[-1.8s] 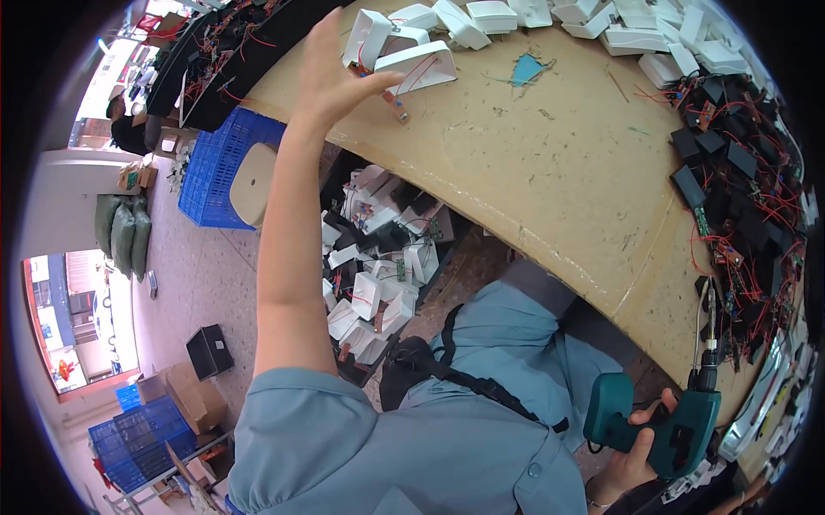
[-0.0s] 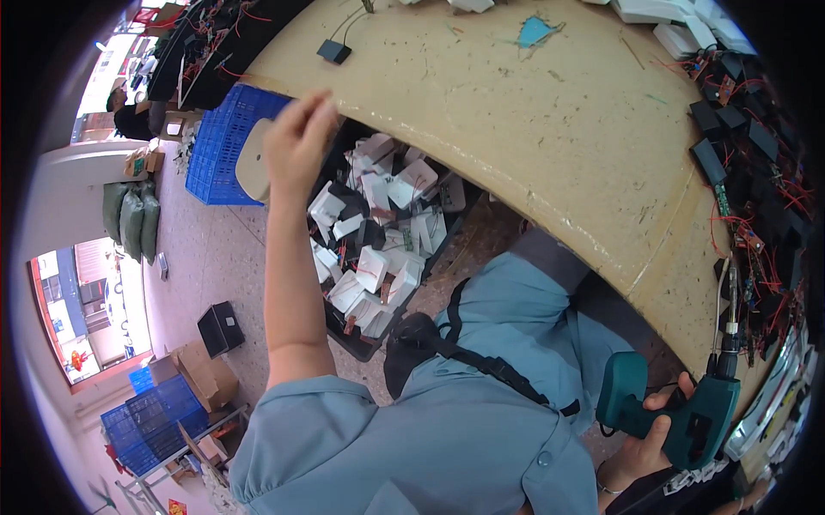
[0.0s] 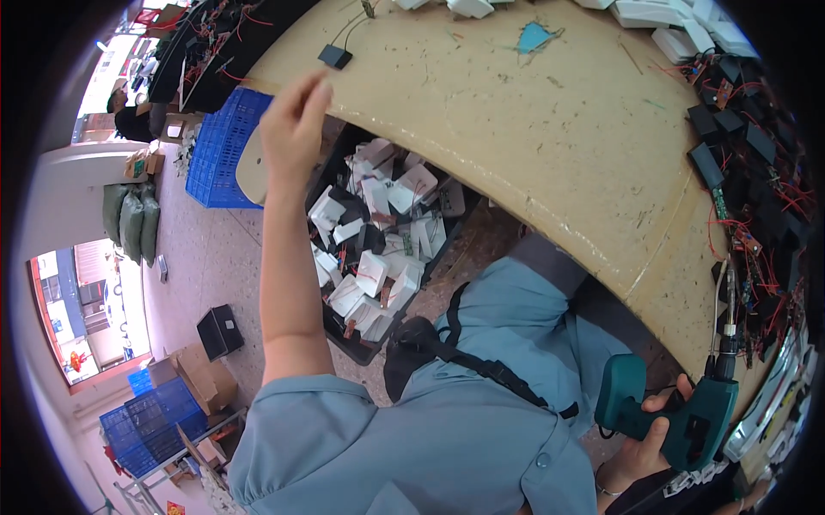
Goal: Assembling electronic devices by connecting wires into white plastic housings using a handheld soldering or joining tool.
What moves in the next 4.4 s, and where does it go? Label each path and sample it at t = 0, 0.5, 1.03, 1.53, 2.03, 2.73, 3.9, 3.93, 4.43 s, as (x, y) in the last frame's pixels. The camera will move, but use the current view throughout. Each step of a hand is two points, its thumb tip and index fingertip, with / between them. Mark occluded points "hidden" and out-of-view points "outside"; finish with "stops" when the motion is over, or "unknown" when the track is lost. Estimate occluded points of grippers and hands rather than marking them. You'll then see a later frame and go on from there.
green soldering gun: (696, 422) (694, 427) (699, 414) (704, 411) (710, 420) (723, 406) hidden hidden hidden
white housing with wired black block: (352, 26) outside (272, 170) hidden hidden hidden hidden hidden hidden
bunch of white plastic housings: hidden hidden hidden hidden hidden outside outside outside (586, 49)
left hand: (325, 88)/(323, 76) outside (289, 178)/(283, 172) (360, 162)/(330, 150) outside outside outside outside outside
right hand: (667, 418)/(699, 388) (665, 423)/(696, 393) (670, 410)/(703, 380) (672, 418)/(709, 380) (680, 426)/(708, 386) (697, 419)/(723, 375) (765, 430)/(776, 375) (763, 432)/(776, 377) (775, 420)/(788, 364)

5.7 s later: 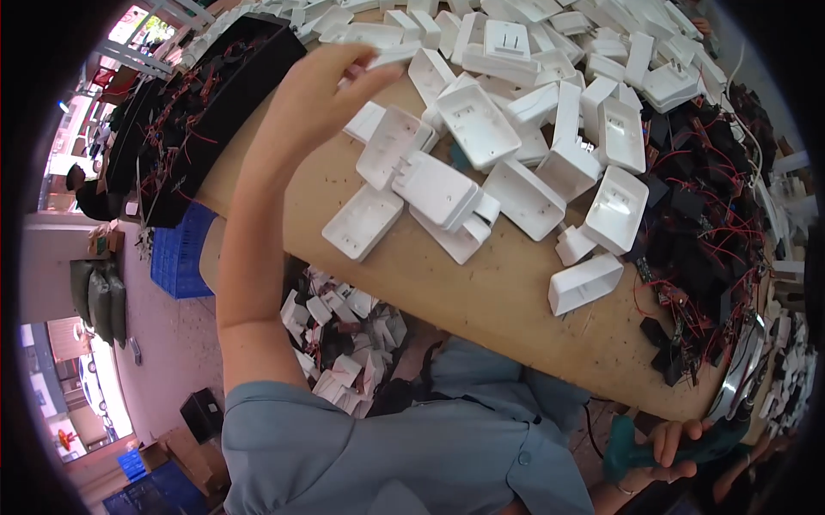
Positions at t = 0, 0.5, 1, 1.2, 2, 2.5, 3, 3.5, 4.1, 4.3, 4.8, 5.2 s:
green soldering gun: (693, 445) (688, 437) (657, 435) (660, 431) (670, 454) (670, 467) (667, 460) (660, 443) (656, 442) (657, 429) (656, 413) (659, 413)
white plastic housing: (362, 220) (309, 203) (629, 350) (635, 366) (621, 359) (624, 365) stops
circuit board with red wires and black block: hidden hidden hidden hidden (677, 319) (680, 323) (701, 283) (555, 311) hidden hidden hidden (547, 333)
left hand: (396, 82)/(377, 58) (296, 209)/(288, 178) (622, 355)/(616, 308) (625, 377)/(630, 327) (594, 355)/(610, 326) (664, 334)/(657, 311) (684, 292)/(685, 274) (532, 302)/(540, 290) (533, 348)/(543, 342) (537, 348)/(550, 343) (571, 361)/(583, 362) (601, 372)/(611, 371)
right hand: (686, 475)/(706, 418) (669, 469)/(687, 412) (646, 464)/(654, 416) (650, 457)/(656, 412) (645, 481)/(662, 434) (644, 493)/(666, 451) (646, 485)/(665, 443) (640, 472)/(655, 424) (638, 471)/(651, 421) (642, 457)/(651, 406) (645, 435)/(649, 387) (649, 433)/(651, 383)

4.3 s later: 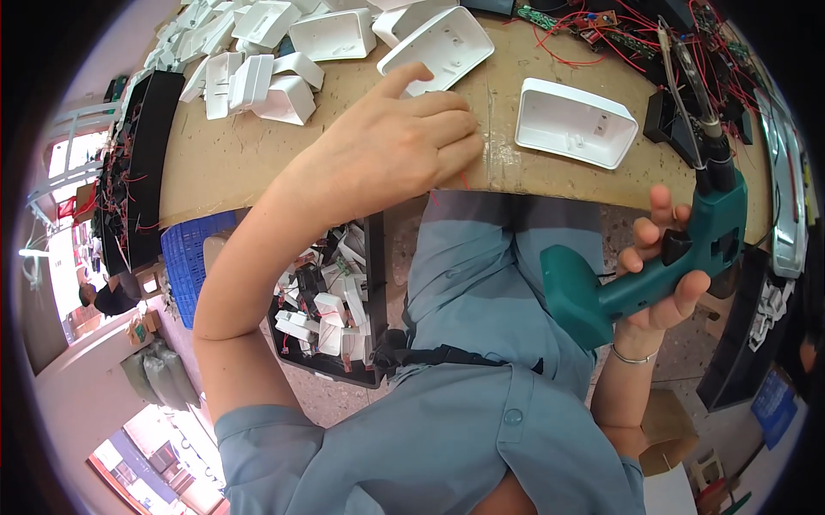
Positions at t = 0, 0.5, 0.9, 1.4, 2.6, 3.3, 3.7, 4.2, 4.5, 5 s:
green soldering gun: (709, 234) (695, 208) (699, 204) (716, 221) (681, 371) (664, 344) (661, 341) (658, 344) (648, 344) (644, 332)
white plastic housing: (576, 124) (576, 124) (576, 124) (576, 124) (576, 124) (576, 124) (601, 105) (607, 114) stops
left hand: (443, 164)/(454, 147) (488, 152)/(501, 142) (565, 164)/(577, 154) (574, 161)/(577, 160) (585, 143)/(592, 135) (584, 135)/(585, 141) (601, 117)/(598, 122) (597, 93)/(589, 98) (602, 97)/(596, 97) (605, 102)/(599, 102)
right hand: (705, 292)/(682, 200) (694, 249)/(663, 172) (697, 240)/(663, 163) (704, 263)/(677, 179) (621, 381)/(659, 328) (597, 356)/(641, 308) (593, 350)/(635, 303) (590, 352)/(626, 311) (585, 348)/(610, 324) (573, 336)/(606, 305)

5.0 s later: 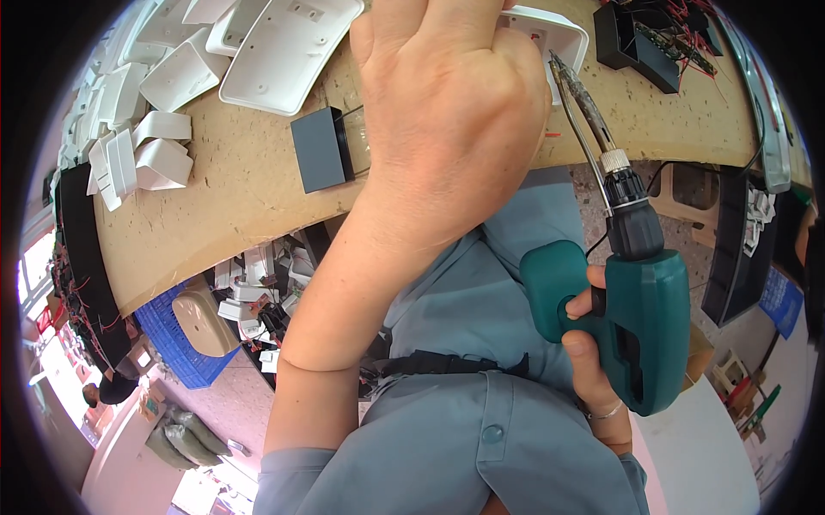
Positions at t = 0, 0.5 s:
green soldering gun: (643, 318) (634, 293)
right hand: (556, 339)/(589, 291) (541, 323)/(582, 258)

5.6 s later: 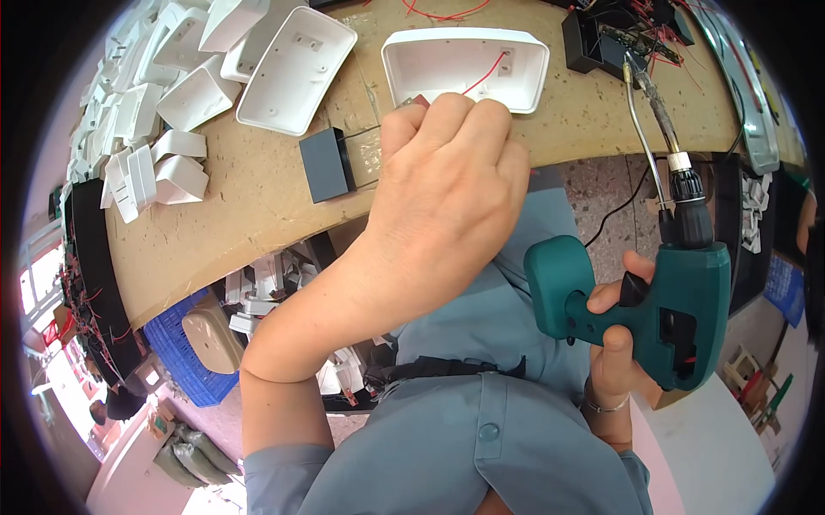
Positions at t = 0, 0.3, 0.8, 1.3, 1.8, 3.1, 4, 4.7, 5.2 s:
green soldering gun: (683, 306) (692, 255) (649, 141) (728, 242) (707, 320) (651, 273) (646, 256) (642, 257) (641, 262)
white plastic housing: (465, 70) (465, 70) (465, 70) (465, 70) (508, 39) (527, 52) stops
circuit board with red wires and black block: (329, 164) (324, 163) (318, 165) (324, 164) (314, 154) (320, 155) stops
left hand: (496, 181)/(495, 171) (478, 161)/(485, 144) (461, 145)/(480, 119) (482, 113)/(491, 98) (486, 58)/(484, 41) (491, 41)/(505, 22) (496, 46)/(507, 27) (497, 45)/(507, 33) (492, 40)/(511, 27)
right hand: (610, 334)/(655, 253) (658, 315)/(647, 208) (681, 222)/(599, 106) (695, 340)/(687, 197) (648, 372)/(673, 274) (581, 316)/(614, 246) (572, 303)/(598, 259) (563, 312)/(596, 248) (559, 316)/(597, 242)

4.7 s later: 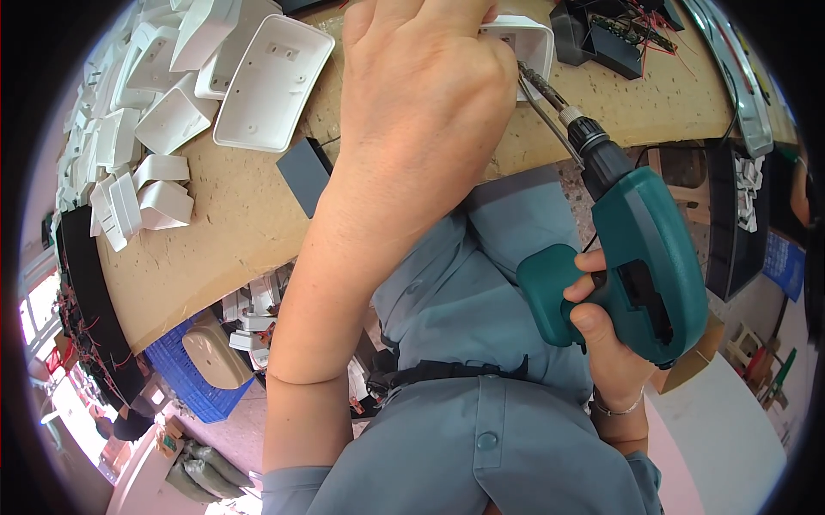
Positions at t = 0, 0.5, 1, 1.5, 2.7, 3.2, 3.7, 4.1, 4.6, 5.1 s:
green soldering gun: (646, 257) (645, 261) (643, 262) (662, 302) (703, 311) (698, 298) (701, 277) (693, 282) (702, 272) (716, 265)
white plastic housing: (521, 48) (523, 48) (521, 48) (517, 51) (463, 67) (95, 327) (254, 357) (255, 387) (255, 387) hidden
circuit board with red wires and black block: (304, 174) (307, 172) (308, 172) (302, 174) (275, 188) (121, 339) hidden hidden hidden hidden
white plastic housing: (107, 211) (107, 211) (107, 211) (107, 211) (107, 211) (107, 211) (107, 211) (107, 211) (111, 216) (306, 118)
left hand: (486, 41)/(496, 28) (480, 37)/(500, 21) (484, 43)/(499, 34) (482, 49)/(487, 44) (419, 139)/(387, 39) (126, 311)/(100, 307) (275, 367)/(243, 350) (165, 326)/(159, 318) (92, 216)/(85, 198) (272, 162)/(282, 98)
right hand: (568, 318)/(598, 249) (564, 322)/(598, 241) (561, 320)/(582, 283) (578, 356)/(626, 261) (645, 341)/(690, 250) (655, 321)/(689, 237) (665, 302)/(694, 217) (648, 315)/(681, 217) (648, 304)/(682, 210) (663, 299)/(696, 199)

